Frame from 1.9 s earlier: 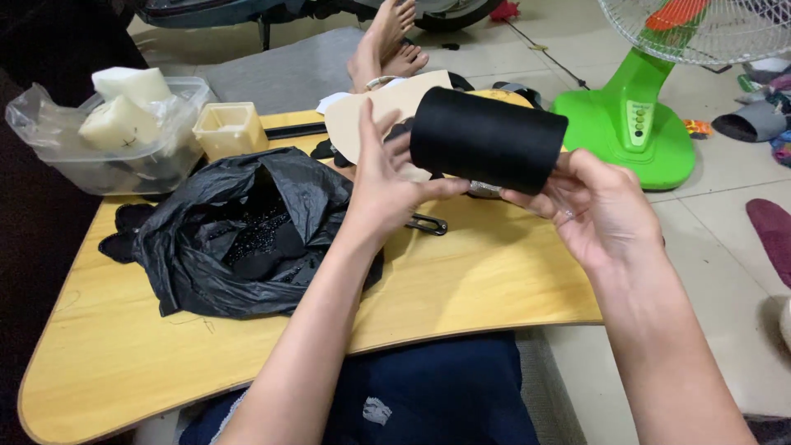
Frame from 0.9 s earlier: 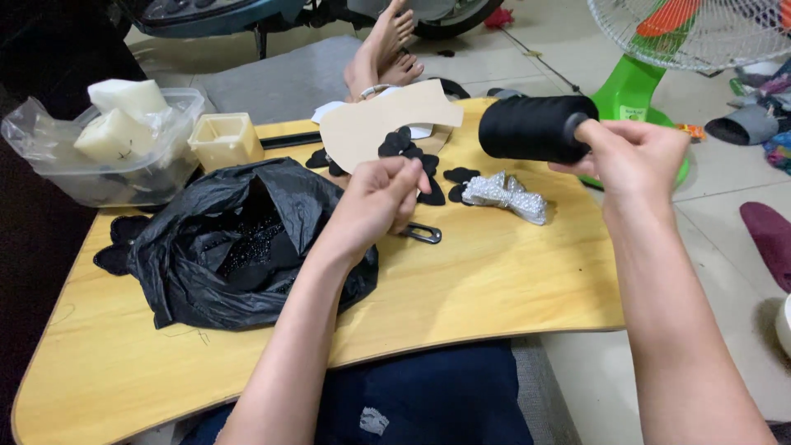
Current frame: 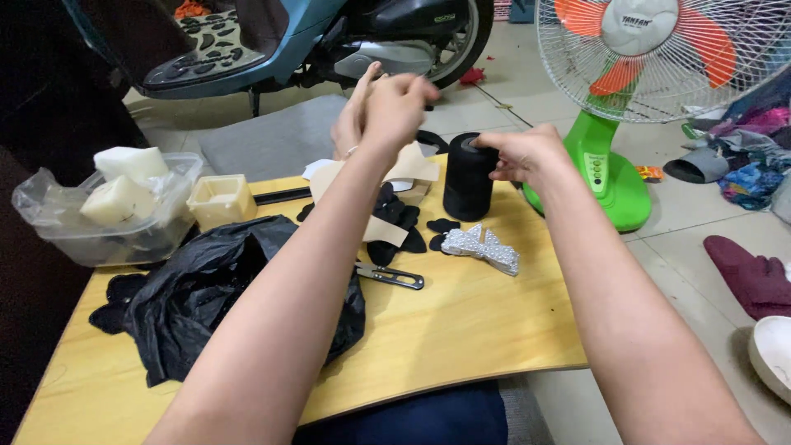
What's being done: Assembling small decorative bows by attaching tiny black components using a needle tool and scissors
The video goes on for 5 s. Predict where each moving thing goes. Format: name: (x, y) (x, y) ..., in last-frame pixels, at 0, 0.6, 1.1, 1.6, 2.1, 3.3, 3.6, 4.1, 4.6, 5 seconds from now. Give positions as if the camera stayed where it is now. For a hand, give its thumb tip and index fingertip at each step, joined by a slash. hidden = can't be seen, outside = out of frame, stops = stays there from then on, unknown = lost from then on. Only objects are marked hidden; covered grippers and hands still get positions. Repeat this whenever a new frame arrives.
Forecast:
red-handled needle tool: hidden hidden hidden (258, 278) (322, 257) (359, 252) (362, 252) (362, 251) (365, 250) (369, 250)
left hand: (414, 87)/(438, 97) (452, 231)/(452, 259) (229, 279)/(244, 311) (223, 321)/(229, 356) (69, 333)/(95, 330) (50, 331)/(47, 320) (55, 328)/(51, 318) (55, 328)/(40, 325) (51, 332)/(43, 328) (38, 332)/(48, 321)
right hand: (472, 141)/(499, 143) (510, 180)/(522, 179) (415, 225)/(373, 204) (236, 321)/(235, 333) (296, 291)/(294, 292) (334, 277)/(334, 278) (337, 275)/(335, 278) (336, 274)/(335, 276) (339, 273)/(339, 275) (354, 273)/(347, 270)

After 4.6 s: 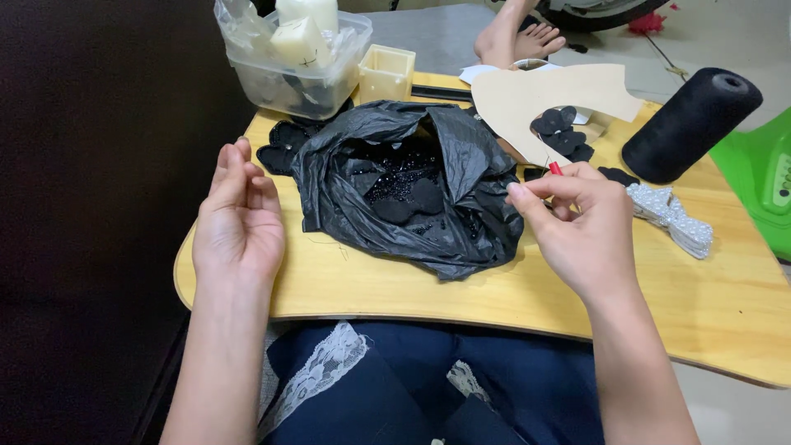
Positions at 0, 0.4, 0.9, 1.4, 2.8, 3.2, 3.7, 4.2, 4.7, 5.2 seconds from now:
red-handled needle tool: (556, 171) (557, 173) (558, 175) (558, 174) (491, 156) (500, 149) (514, 146) (499, 152) (468, 169) (466, 170)
left hand: (239, 153)/(229, 148) (230, 149)/(233, 144) (240, 149)/(240, 142) (268, 151)/(253, 147) (428, 196)/(418, 162) (418, 194)/(407, 162) (407, 197)/(400, 168) (415, 187)/(413, 159) (419, 190)/(428, 177) (425, 210)/(427, 192)
right hand: (513, 187)/(512, 190) (527, 193)/(521, 188) (526, 196)/(520, 190) (522, 192)/(519, 190) (444, 173)/(446, 166) (451, 167)/(453, 159) (465, 161)/(469, 155) (451, 173)/(453, 167) (428, 197)/(424, 192) (430, 199)/(423, 197)

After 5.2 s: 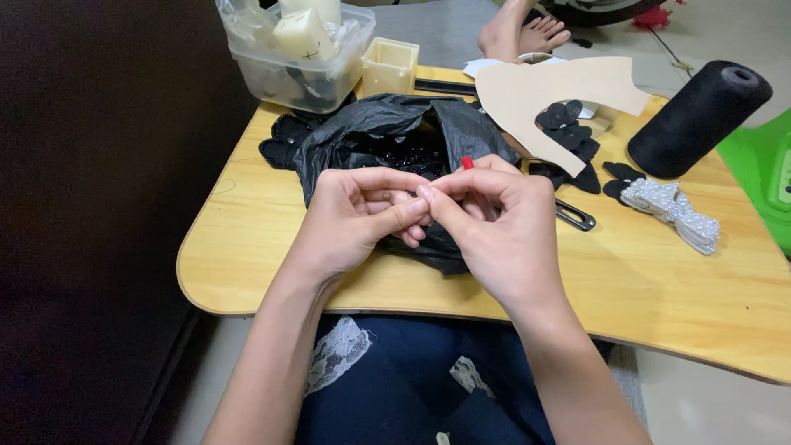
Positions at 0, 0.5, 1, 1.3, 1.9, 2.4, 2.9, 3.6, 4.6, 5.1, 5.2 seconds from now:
red-handled needle tool: (468, 164) (471, 164) (470, 161) (472, 163) (475, 164) (478, 163) (456, 198) hidden hidden hidden hidden
left hand: (426, 205)/(429, 186) (423, 208)/(427, 198) (422, 210)/(430, 202) (425, 212)/(432, 200) (423, 213)/(433, 203) (393, 194)/(400, 183) (388, 190)/(389, 190) (396, 192)/(395, 191) (404, 193)/(404, 193) (408, 192)/(407, 188) (411, 193)/(410, 189)
right hand: (431, 194)/(425, 192) (437, 195)/(431, 189) (442, 196)/(436, 192) (445, 196)/(439, 195) (445, 196)/(441, 196) (444, 196)/(438, 194) (424, 189)/(421, 146) (440, 181)/(435, 148) (437, 185)/(446, 188) (436, 193)/(443, 197) (440, 190)/(443, 197)

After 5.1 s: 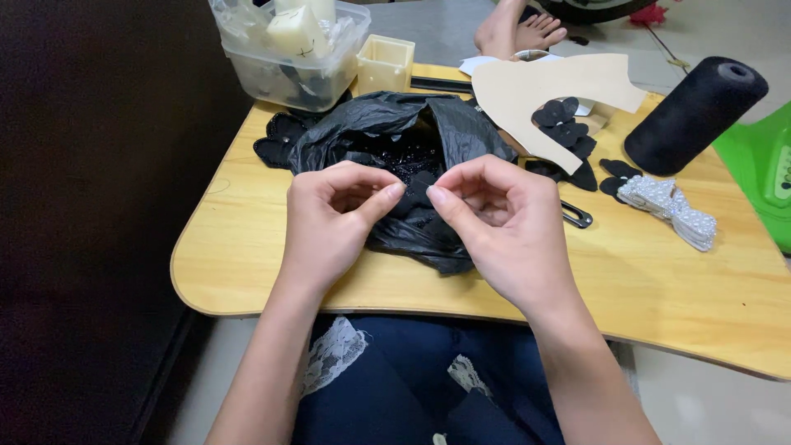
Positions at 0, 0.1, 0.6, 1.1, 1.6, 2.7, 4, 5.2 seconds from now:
red-handled needle tool: hidden hidden hidden (487, 205) (491, 206) (468, 205) hidden hidden
left hand: (403, 190)/(402, 186) (406, 191)/(405, 187) (416, 194)/(417, 191) (417, 190)/(420, 187) (420, 191)/(421, 188) (423, 195)/(426, 195) (428, 209)/(429, 215) (343, 167)/(351, 172)
right hand: (432, 191)/(438, 195) (435, 188)/(438, 195) (441, 188)/(439, 186) (442, 187)/(439, 186) (444, 189)/(440, 188) (437, 201)/(432, 198) (464, 180)/(461, 179) (466, 180)/(463, 181)

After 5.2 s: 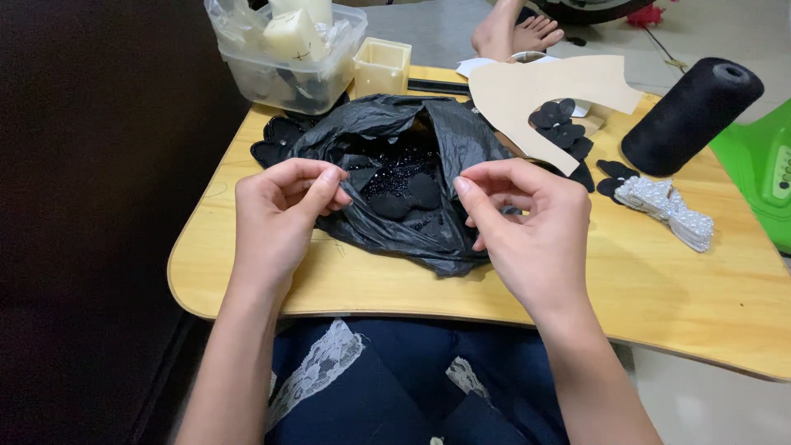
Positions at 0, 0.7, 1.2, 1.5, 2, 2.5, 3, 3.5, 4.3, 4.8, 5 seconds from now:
red-handled needle tool: hidden hidden (456, 194) (449, 200) (441, 195) hidden hidden hidden hidden hidden (550, 193)
left hand: (339, 170)/(347, 175) (399, 181)/(410, 144) (393, 185)/(401, 165) (435, 196)/(440, 164) (411, 180)/(420, 161) (421, 183)/(435, 176) (364, 168)/(374, 163) (345, 144)/(349, 145) (353, 129)/(357, 134) (318, 117)/(327, 120) (353, 129)/(360, 126)
right hand: (462, 182)/(459, 183) (437, 191)/(437, 189) (455, 179)/(443, 177) (453, 186)/(442, 184) (439, 194)/(441, 195) (440, 189)/(439, 193) (496, 190)/(497, 196) (564, 202)/(562, 204) (589, 201)/(589, 207) (531, 179)/(526, 172) (536, 160)/(529, 158)

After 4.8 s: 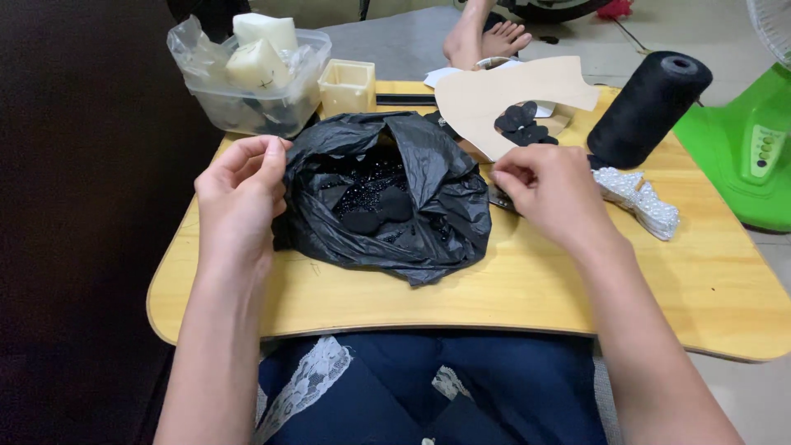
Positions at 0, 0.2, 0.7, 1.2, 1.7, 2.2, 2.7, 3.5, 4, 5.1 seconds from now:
thin sewing needle: hidden hidden hidden hidden hidden hidden (379, 140) outside hidden outside
left hand: (279, 140)/(289, 142) (313, 150)/(319, 146) (376, 203)/(378, 202) (280, 206)/(280, 179) (266, 197)/(263, 172) (262, 200)/(269, 195) (161, 193)/(166, 198) (620, 126)/(621, 139) (550, 116)/(553, 116) (754, 229)/(759, 256)
right hand: (499, 181)/(493, 174) (494, 163)/(487, 162) (374, 194)/(363, 197) (287, 203)/(293, 228) (268, 220)/(268, 232) (286, 206)/(291, 225) (377, 150)/(375, 167) outside outside outside

